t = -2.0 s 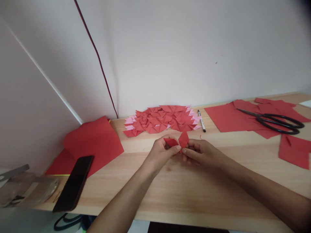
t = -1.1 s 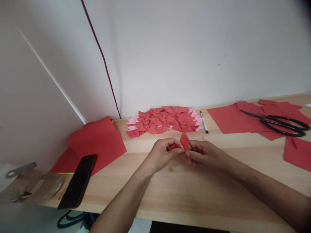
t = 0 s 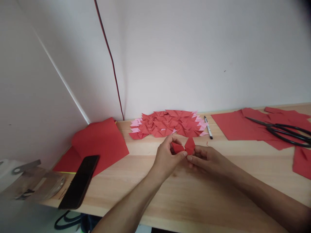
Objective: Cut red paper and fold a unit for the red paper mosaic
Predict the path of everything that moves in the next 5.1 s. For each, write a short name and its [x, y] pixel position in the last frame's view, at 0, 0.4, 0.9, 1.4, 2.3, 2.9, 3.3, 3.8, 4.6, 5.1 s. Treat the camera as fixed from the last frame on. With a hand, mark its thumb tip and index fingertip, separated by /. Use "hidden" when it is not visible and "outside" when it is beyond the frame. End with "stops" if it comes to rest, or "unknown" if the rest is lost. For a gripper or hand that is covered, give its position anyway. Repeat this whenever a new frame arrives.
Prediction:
small red folded paper unit: [185, 148] [187, 147] [188, 144] [187, 141] [174, 135] [175, 135] [176, 136] [174, 136] [173, 141] [175, 135]
left hand: [187, 153]/[180, 145] [190, 150]/[186, 150] [189, 148]/[187, 148] [189, 144]/[186, 145] [176, 134]/[175, 139] [171, 133]/[175, 136] [176, 139]/[179, 141] [178, 139]/[178, 143] [172, 134]/[174, 138] [175, 138]/[176, 140]
right hand: [186, 159]/[190, 163] [188, 155]/[190, 160] [187, 153]/[190, 156] [187, 148]/[194, 155] [173, 141]/[180, 148] [175, 142]/[181, 151] [177, 142]/[182, 151] [176, 146]/[181, 154] [174, 146]/[181, 156] [178, 140]/[180, 148]

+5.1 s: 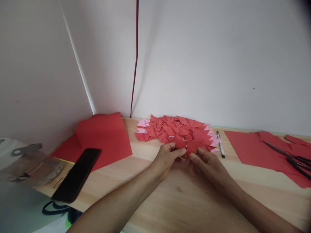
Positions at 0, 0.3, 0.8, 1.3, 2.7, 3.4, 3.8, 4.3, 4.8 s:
small red folded paper unit: [188, 146] [190, 148] [190, 148] [191, 149] [192, 150] [195, 154] [195, 154] [194, 152] [196, 155]
left hand: [189, 150]/[188, 152] [191, 150]/[190, 152] [192, 156]/[194, 154] [193, 156]/[193, 155] [198, 159]/[196, 156] [200, 163]/[196, 164] [196, 161]/[191, 166] [193, 160]/[187, 165] [192, 160]/[187, 166]
right hand: [190, 153]/[191, 160] [194, 151]/[191, 148] [193, 153]/[192, 153] [193, 151]/[192, 151] [193, 153]/[196, 155] [192, 158]/[196, 169] [192, 156]/[194, 166] [191, 154]/[193, 162] [193, 156]/[202, 162]

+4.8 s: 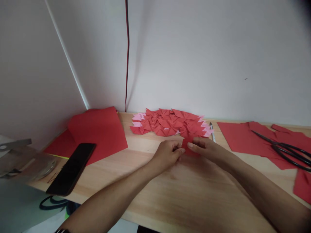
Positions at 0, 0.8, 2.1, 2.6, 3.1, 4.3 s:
small red folded paper unit: [189, 145] [189, 143] [191, 145] [194, 149] [196, 148] [184, 138]
left hand: [185, 150]/[180, 156] [185, 151]/[182, 157] [189, 152]/[182, 158] [189, 156]/[185, 160] [192, 151]/[183, 156] [185, 145]/[184, 145]
right hand: [186, 146]/[194, 151] [184, 145]/[186, 151] [186, 153]/[195, 157] [186, 152]/[198, 159] unknown

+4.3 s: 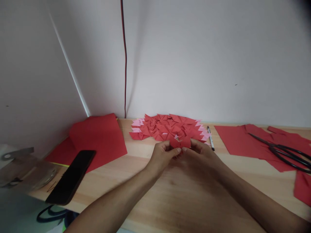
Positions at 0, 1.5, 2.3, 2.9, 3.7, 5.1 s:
left hand: [182, 149]/[182, 150] [173, 137]/[170, 136] [182, 147]/[176, 140] [181, 147]/[182, 144] [180, 147]/[183, 142] [184, 146]/[186, 145]
right hand: [183, 149]/[179, 146] [186, 148]/[186, 144] [186, 145]/[186, 141] [188, 145]/[186, 141] [189, 144]/[187, 142] [190, 145]/[188, 144]

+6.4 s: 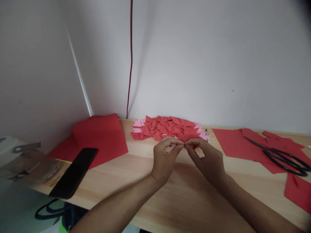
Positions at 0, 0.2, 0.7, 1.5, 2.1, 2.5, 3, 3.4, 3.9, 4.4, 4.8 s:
left hand: [183, 145]/[183, 146] [182, 144]/[183, 145] [181, 144]/[182, 145] [181, 144]/[182, 146] [186, 148]/[185, 149] [183, 147]/[184, 147] [185, 149]/[184, 149] [185, 152]/[189, 152] [187, 150]/[189, 151] [183, 147]/[184, 147] [182, 147]/[185, 148]
right hand: [188, 145]/[187, 146] [189, 145]/[186, 144] [189, 145]/[187, 144] [188, 145]/[186, 144] [186, 142]/[185, 147] [185, 142]/[184, 144] [188, 144]/[188, 151] [189, 146]/[188, 152] [190, 145]/[191, 154] [191, 144]/[190, 148] [186, 148]/[185, 149]

